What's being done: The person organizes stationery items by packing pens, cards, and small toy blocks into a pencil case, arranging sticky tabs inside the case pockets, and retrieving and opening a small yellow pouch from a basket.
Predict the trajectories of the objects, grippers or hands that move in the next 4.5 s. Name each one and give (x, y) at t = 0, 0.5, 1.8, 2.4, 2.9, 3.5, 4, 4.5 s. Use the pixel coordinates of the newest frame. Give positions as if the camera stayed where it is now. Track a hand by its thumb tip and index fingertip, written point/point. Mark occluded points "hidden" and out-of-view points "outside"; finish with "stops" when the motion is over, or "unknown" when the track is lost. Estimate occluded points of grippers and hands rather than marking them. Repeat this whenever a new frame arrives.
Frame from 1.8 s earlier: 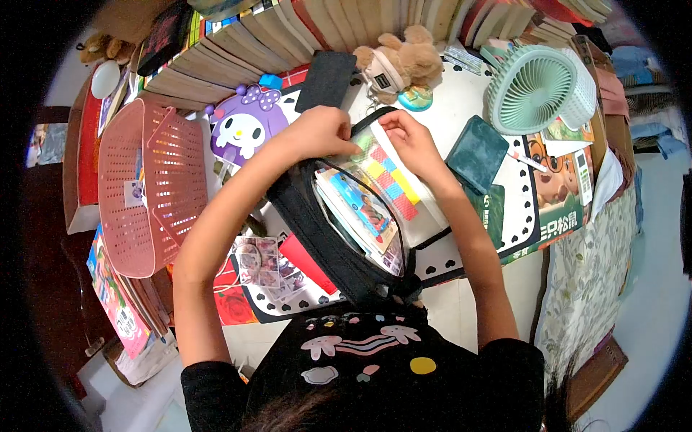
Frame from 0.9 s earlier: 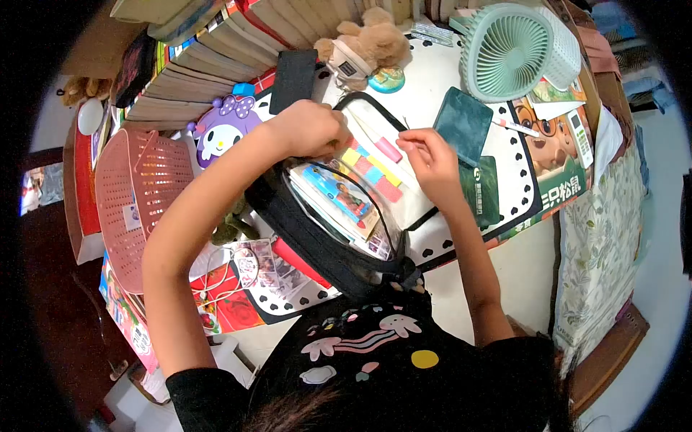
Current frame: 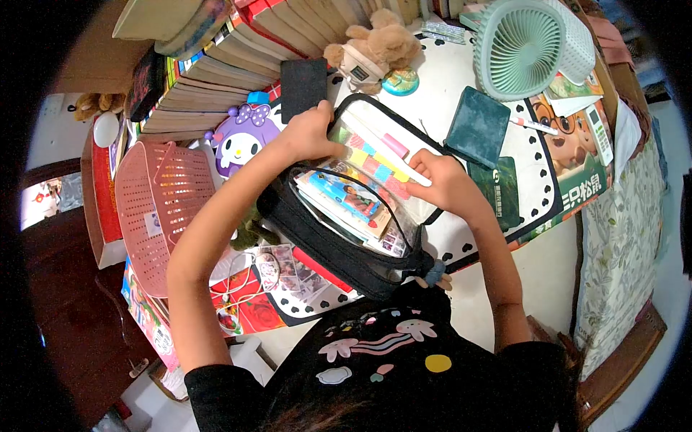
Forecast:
pink toy block: (395, 145) (395, 145) (395, 145) (395, 145) (383, 137) (366, 133) hidden hidden
left hand: (341, 151)/(324, 120) (335, 145)/(325, 123) (337, 151)/(327, 124) (337, 149)/(328, 123) (336, 150)/(327, 123) (332, 150)/(328, 127) stops
right hand: (408, 187)/(415, 169) (409, 180)/(413, 168) (404, 192)/(403, 162) (395, 186)/(401, 158) (367, 141)/(377, 118) (358, 149)/(357, 125) (354, 143)/(355, 126) (362, 147)/(358, 131)

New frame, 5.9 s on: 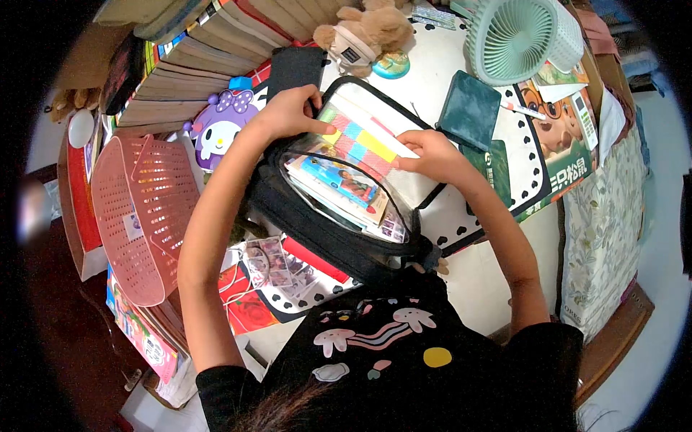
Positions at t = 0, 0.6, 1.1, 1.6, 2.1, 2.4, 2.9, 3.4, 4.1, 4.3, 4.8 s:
left hand: (330, 133)/(313, 110) (323, 135)/(318, 115) (335, 133)/(317, 118) (340, 134)/(346, 115) (323, 104)/(320, 95) (322, 109)/(318, 104) (322, 109)/(319, 106) (326, 117)/(329, 109) (331, 122)/(330, 108) (331, 132)/(333, 114) (334, 128)/(326, 112)
right hand: (394, 165)/(392, 148) (393, 165)/(385, 141) (396, 161)/(388, 138) (390, 165)/(384, 151) (386, 124)/(377, 116) (388, 122)/(368, 115) (371, 121)/(354, 109) (374, 120)/(359, 110) (373, 124)/(358, 112) (374, 126)/(360, 114) (415, 174)/(412, 158)

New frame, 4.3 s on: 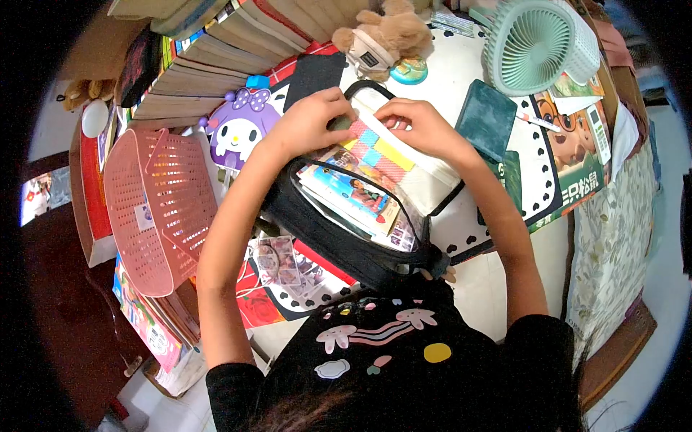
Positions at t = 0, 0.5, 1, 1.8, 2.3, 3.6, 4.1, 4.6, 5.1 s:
left hand: (347, 135)/(349, 118) (350, 132)/(342, 115) (346, 126)/(339, 115) (346, 126)/(338, 113) stops
right hand: (390, 132)/(376, 119) (429, 182)/(426, 166) (433, 168)/(430, 158) (413, 147)/(416, 158) (390, 117)/(386, 117) (386, 129)/(367, 108) (388, 127)/(364, 110) (383, 123)/(367, 111) (379, 120)/(372, 115)

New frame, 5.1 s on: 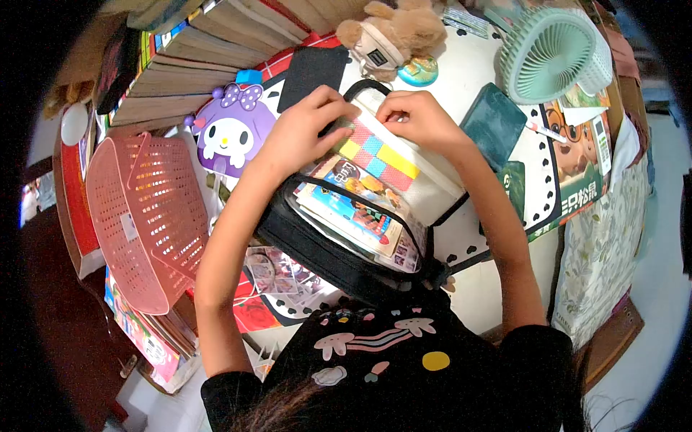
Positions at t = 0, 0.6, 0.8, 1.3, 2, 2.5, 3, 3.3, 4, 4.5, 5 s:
black zip pencil case with white mesh pocket: (359, 194) (358, 200) (360, 204) (364, 201) (340, 243) (317, 241) (312, 242) (341, 255) (368, 203) (367, 205) (374, 208)
green toy block: hidden hidden hidden hidden hidden (267, 197) (250, 194) (285, 148) (373, 129) (374, 130) (415, 114)
green toy block: hidden hidden hidden hidden hidden hidden hidden (326, 149) (403, 129) hidden hidden
left hand: (344, 131)/(348, 113) (354, 147)/(368, 127) (358, 147)/(369, 130) (274, 206)/(270, 199) (247, 255)/(223, 243) (273, 208)/(254, 189) (253, 200)/(241, 198) (321, 160)/(307, 137) (367, 153)/(384, 130) (367, 155)/(384, 135) (423, 131)/(403, 107)
right hand: (385, 126)/(377, 119) (410, 160)/(404, 147) (414, 161)/(412, 145) (422, 184)/(421, 157) (264, 167)/(253, 130) (246, 211)/(263, 196) (272, 136)/(274, 133) (339, 165)/(312, 126) (403, 130)/(406, 119) (401, 134)/(400, 131) (428, 131)/(422, 105)

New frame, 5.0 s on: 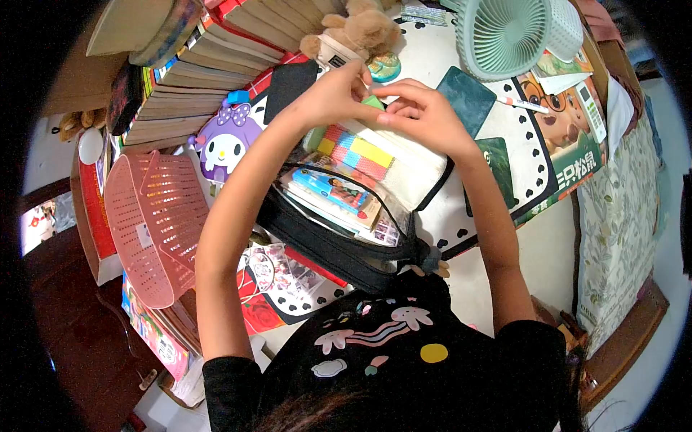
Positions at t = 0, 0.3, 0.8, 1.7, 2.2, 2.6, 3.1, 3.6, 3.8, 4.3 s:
green toy block: (372, 104) (378, 103) (375, 125) hidden hidden hidden hidden hidden hidden hidden
small pink eraser-like piece: hidden hidden hidden hidden hidden hidden hidden (250, 98) (227, 151) (227, 136)
left hand: (382, 117)/(364, 100) (375, 120)/(360, 105) (352, 129)/(354, 118) (356, 130)/(363, 117) (199, 130)/(189, 131) (206, 134)/(198, 135) (358, 98)/(355, 69) (200, 178)/(194, 175) (226, 191)/(222, 192) (219, 204)/(208, 188)
right hand: (383, 116)/(376, 95) (384, 106)/(384, 94) (380, 128)/(383, 121) (377, 127)/(378, 121) (381, 122)/(378, 113) (323, 108)/(318, 104) (351, 106)/(343, 80) (245, 104)/(242, 92) (224, 158)/(220, 147) (224, 138)/(220, 126)

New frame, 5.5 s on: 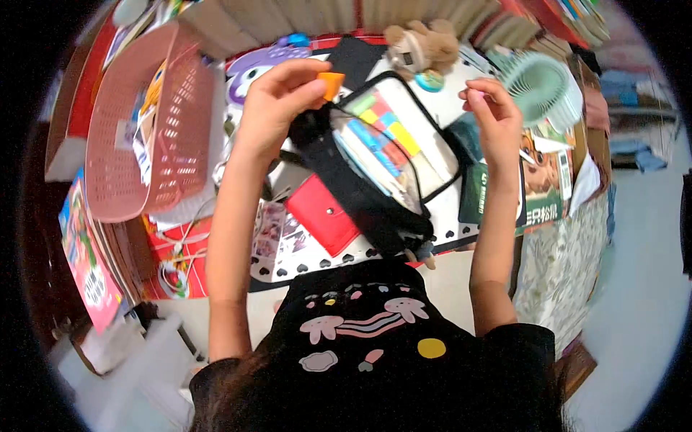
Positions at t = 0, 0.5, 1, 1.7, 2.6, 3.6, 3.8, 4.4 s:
orange toy block: (330, 84) (452, 120) (442, 141) (429, 172) (421, 169) hidden hidden hidden
small pink eraser-like piece: (477, 97) (477, 139) hidden hidden hidden (449, 147) (442, 136) hidden
left hand: (325, 85)/(325, 65) (450, 116)/(448, 107) (427, 137)/(430, 132) stops
right hand: (469, 93)/(466, 83) (455, 128)/(457, 118) (446, 145)/(446, 139) (443, 159)/(441, 156) (444, 163)/(449, 166) (433, 151)/(431, 150) (434, 149)/(430, 147) (441, 159)/(428, 153)

